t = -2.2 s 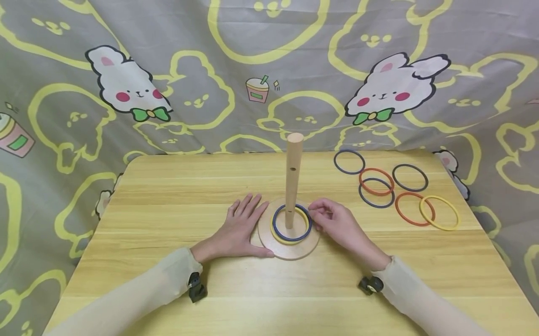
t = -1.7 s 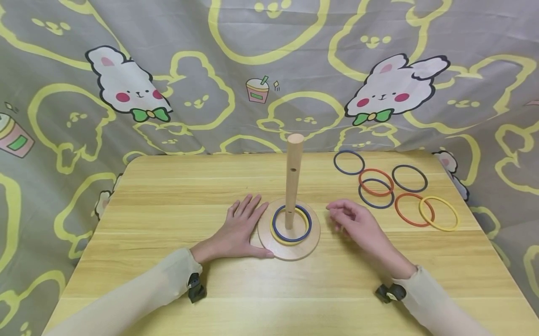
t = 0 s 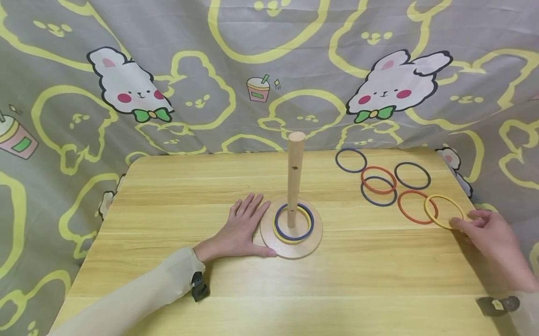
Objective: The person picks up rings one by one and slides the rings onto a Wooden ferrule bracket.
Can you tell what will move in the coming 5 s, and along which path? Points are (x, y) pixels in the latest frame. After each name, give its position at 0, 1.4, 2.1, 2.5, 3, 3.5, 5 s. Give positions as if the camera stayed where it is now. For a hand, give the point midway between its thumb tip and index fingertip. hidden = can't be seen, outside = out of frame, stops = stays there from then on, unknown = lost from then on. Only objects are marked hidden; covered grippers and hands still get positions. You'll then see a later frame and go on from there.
yellow plastic ring: (445, 212) (454, 214) (455, 201) (446, 191) (417, 177) (384, 150) (294, 189)
right hand: (468, 217) (477, 219) (485, 206) (475, 195) (447, 176) (412, 143) (318, 176)

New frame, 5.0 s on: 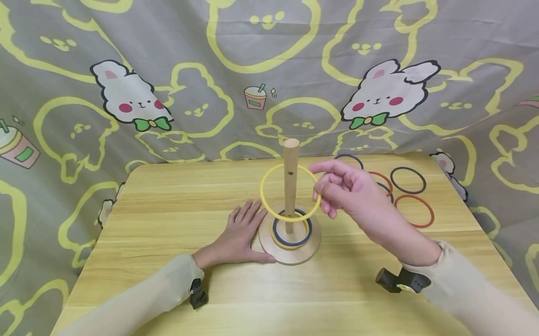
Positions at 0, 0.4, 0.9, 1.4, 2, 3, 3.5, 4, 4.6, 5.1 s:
yellow plastic ring: (291, 192) (293, 209) (295, 224) (295, 227) stops
blue plastic ring: (379, 195) (379, 195) (379, 195) (379, 195) (379, 195) (379, 195) (379, 195) (376, 195) (372, 204) (371, 214)
right hand: (313, 180) (312, 200) (312, 215) (310, 218) (308, 220) (346, 208) (382, 201) (393, 201) (395, 210) (388, 208)

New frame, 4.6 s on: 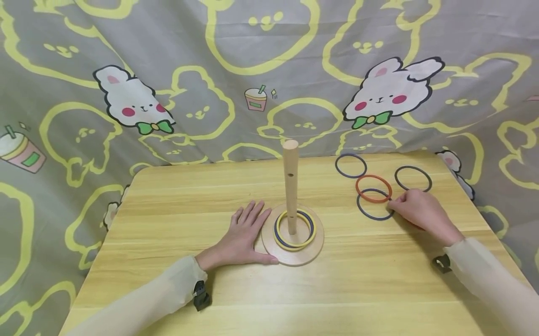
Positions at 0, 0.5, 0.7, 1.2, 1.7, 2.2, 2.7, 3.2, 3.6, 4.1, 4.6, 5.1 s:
blue plastic ring: (376, 204) (375, 214) (375, 215) (377, 220) (376, 216) (377, 197) (360, 162) (323, 139) (296, 151) (292, 180) (292, 202) (295, 218)
right hand: (399, 210) (393, 208) (392, 205) (394, 209) (394, 207) (399, 187) (384, 148) (349, 122) (321, 133) (310, 164) (309, 188) (309, 206)

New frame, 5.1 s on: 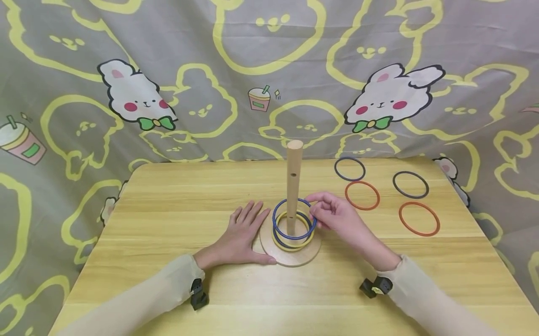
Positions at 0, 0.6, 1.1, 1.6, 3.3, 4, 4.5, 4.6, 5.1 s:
blue plastic ring: (295, 218) (295, 225) (294, 227) stops
red plastic ring: (419, 218) (419, 218) (419, 218) (419, 218) (420, 219) (425, 219) (421, 226) (420, 225) (412, 228)
right hand: (309, 207) (309, 213) (308, 218) (310, 219) (432, 219) (449, 220) (443, 228) (440, 229) (434, 229)

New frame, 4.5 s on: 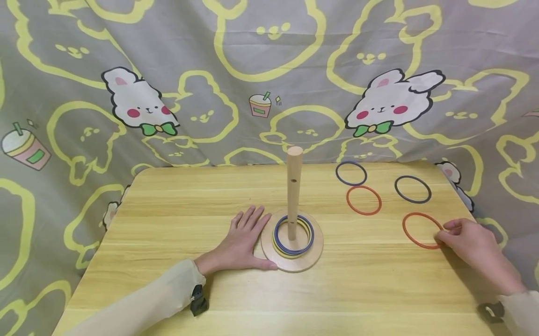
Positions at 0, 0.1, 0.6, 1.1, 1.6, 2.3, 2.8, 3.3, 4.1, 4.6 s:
red plastic ring: (424, 231) (422, 230) (414, 233) (407, 228) (392, 221) (365, 190) (338, 162) (306, 170) (296, 213) (296, 227)
right hand: (446, 233) (443, 234) (437, 234) (428, 228) (413, 215) (388, 178) (364, 147) (328, 152) (311, 201) (309, 217)

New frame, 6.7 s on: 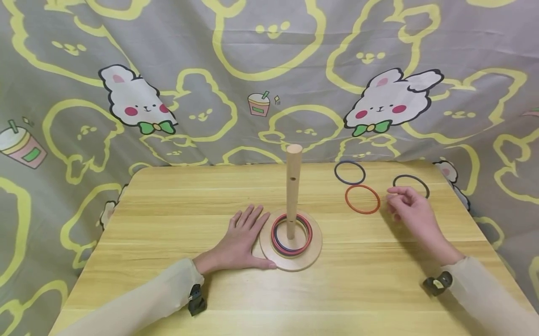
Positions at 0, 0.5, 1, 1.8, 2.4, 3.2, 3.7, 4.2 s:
dark blue plastic ring: (411, 188) (411, 188) (411, 188) (409, 200) (403, 202) (400, 200) (392, 194) (371, 170)
right hand: (390, 195) (423, 192) (435, 192) (429, 202) (423, 203) (422, 198) (416, 190) (399, 162)

